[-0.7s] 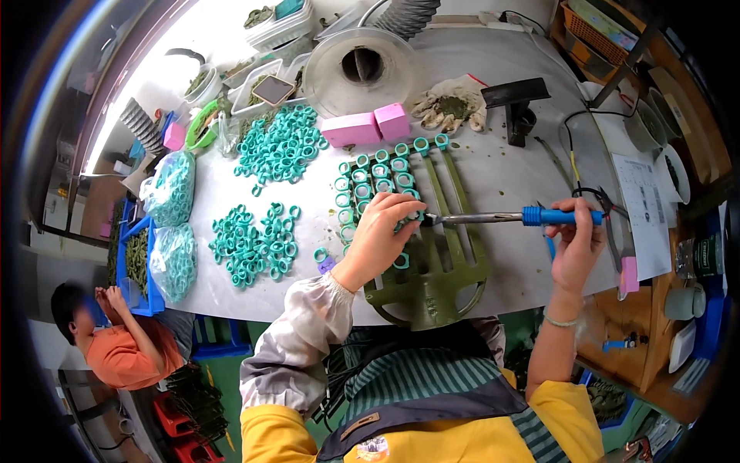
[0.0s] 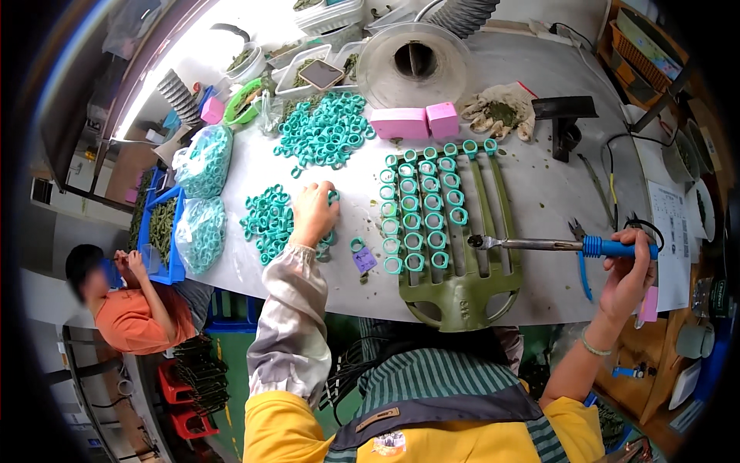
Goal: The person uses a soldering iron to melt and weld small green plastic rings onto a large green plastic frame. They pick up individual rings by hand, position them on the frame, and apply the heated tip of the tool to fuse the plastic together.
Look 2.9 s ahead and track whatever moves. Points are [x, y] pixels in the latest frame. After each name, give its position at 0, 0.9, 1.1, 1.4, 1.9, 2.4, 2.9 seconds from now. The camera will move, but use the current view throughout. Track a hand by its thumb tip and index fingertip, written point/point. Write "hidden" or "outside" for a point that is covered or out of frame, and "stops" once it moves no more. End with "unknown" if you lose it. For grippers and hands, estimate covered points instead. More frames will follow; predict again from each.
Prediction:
blue-handled soldering iron: [567, 245] [571, 248] [570, 249] [568, 250] [561, 250] [574, 259] [576, 262]
small teal plastic ring: [333, 196] [358, 188] [349, 201] [440, 239] [459, 237] stops
left hand: [333, 199]/[329, 186] [364, 196]/[360, 187] [349, 210]/[347, 202] [433, 247]/[446, 229] [457, 247]/[468, 230] [360, 243]/[352, 233] [358, 254]/[359, 243]
right hand: [643, 235]/[627, 238] [648, 240]/[632, 244] [647, 240]/[631, 243] [640, 242]/[626, 246] [630, 240]/[615, 242] [647, 246]/[633, 251] [652, 249]/[636, 254]

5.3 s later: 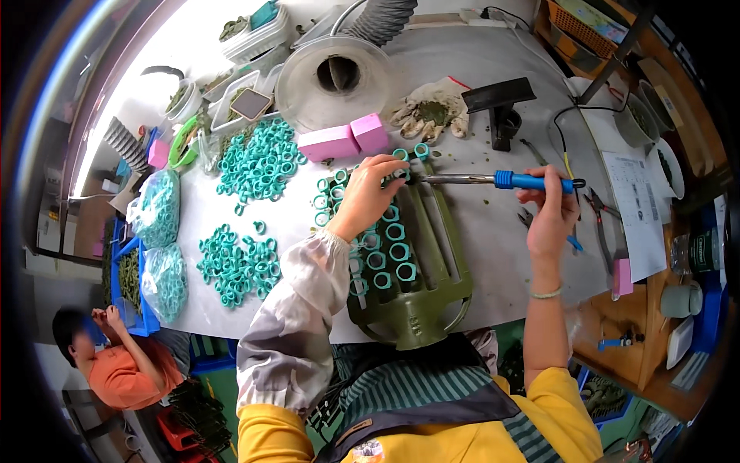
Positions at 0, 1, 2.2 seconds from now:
blue-handled soldering iron: [490, 179] [521, 207] [504, 199]
small teal plastic ring: hidden [263, 219] [406, 193]
left hand: [400, 182]/[405, 165] [262, 223]/[265, 209] [403, 201]/[410, 184]
right hand: [555, 170]/[538, 174] [595, 197]/[578, 200] [574, 189]/[556, 193]

